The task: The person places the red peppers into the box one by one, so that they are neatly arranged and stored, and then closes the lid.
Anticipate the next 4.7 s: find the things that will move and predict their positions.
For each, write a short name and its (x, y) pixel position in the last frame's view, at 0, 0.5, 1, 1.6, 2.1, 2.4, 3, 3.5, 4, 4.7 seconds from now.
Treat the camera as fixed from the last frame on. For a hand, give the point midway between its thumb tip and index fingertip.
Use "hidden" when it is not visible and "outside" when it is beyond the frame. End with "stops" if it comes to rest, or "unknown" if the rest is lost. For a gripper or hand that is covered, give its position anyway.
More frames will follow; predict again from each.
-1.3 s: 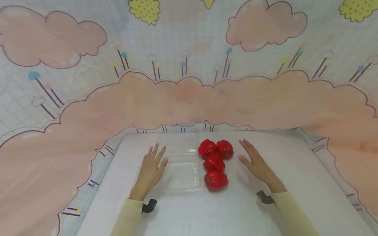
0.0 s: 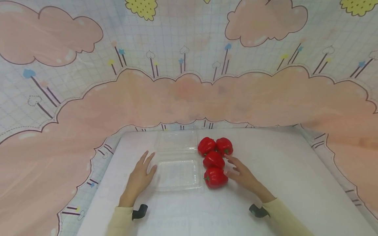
red bell pepper: (216, 178) (216, 178) (216, 178) (216, 177) (216, 177) (217, 177) (223, 171) (223, 166) (219, 165) (210, 164)
left hand: (151, 159) (150, 163) (150, 168) stops
right hand: (220, 165) (216, 168) (213, 172) (211, 176) (211, 178) (213, 177) (217, 171) (218, 166) (214, 164) (205, 164)

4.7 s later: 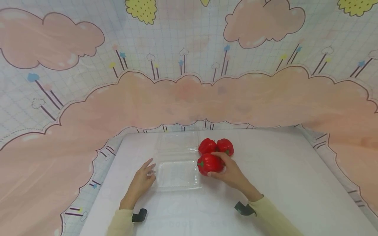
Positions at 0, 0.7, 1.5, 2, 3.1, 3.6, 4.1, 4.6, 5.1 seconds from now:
red bell pepper: (210, 165) (202, 164) (193, 162) (186, 162) (173, 161) (169, 161) (168, 162) (167, 163) (166, 164)
right hand: (206, 164) (197, 163) (189, 161) (182, 161) (167, 159) (163, 160) (163, 160) stops

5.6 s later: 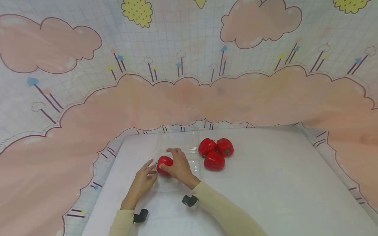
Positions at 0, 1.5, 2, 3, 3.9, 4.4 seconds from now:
right hand: (161, 159) (173, 154) (180, 155) (201, 154) (210, 153) (214, 156)

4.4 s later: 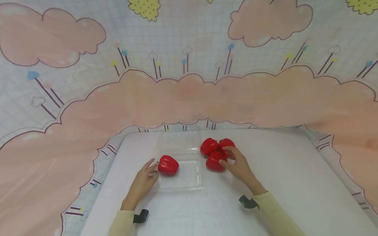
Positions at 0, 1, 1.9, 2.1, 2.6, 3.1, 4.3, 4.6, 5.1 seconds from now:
red bell pepper: (216, 162) (216, 161) (217, 162) (217, 162) (217, 161) (219, 157) (209, 157) (205, 158) (200, 159)
right hand: (218, 155) (213, 159) (212, 158) (212, 158) (213, 157) (214, 153) (205, 154) (201, 155) (195, 156)

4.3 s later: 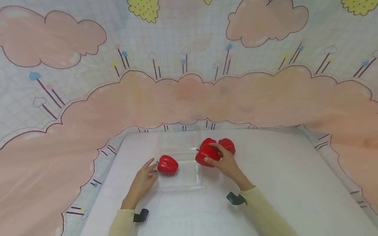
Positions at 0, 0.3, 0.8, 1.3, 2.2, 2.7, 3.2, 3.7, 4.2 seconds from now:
red bell pepper: (208, 156) (204, 157) (198, 158) (193, 162) (190, 162) stops
right hand: (204, 153) (200, 155) (195, 155) (188, 159) (184, 160) (184, 159) (183, 160) (183, 161) (184, 157)

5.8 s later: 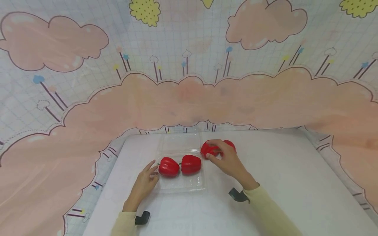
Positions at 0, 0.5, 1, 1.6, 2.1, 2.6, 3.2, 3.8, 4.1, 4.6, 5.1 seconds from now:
right hand: (203, 150) (210, 149) (218, 148) (225, 148) (226, 148) (225, 147) (222, 146) (222, 147) (223, 147) (226, 145) (226, 143)

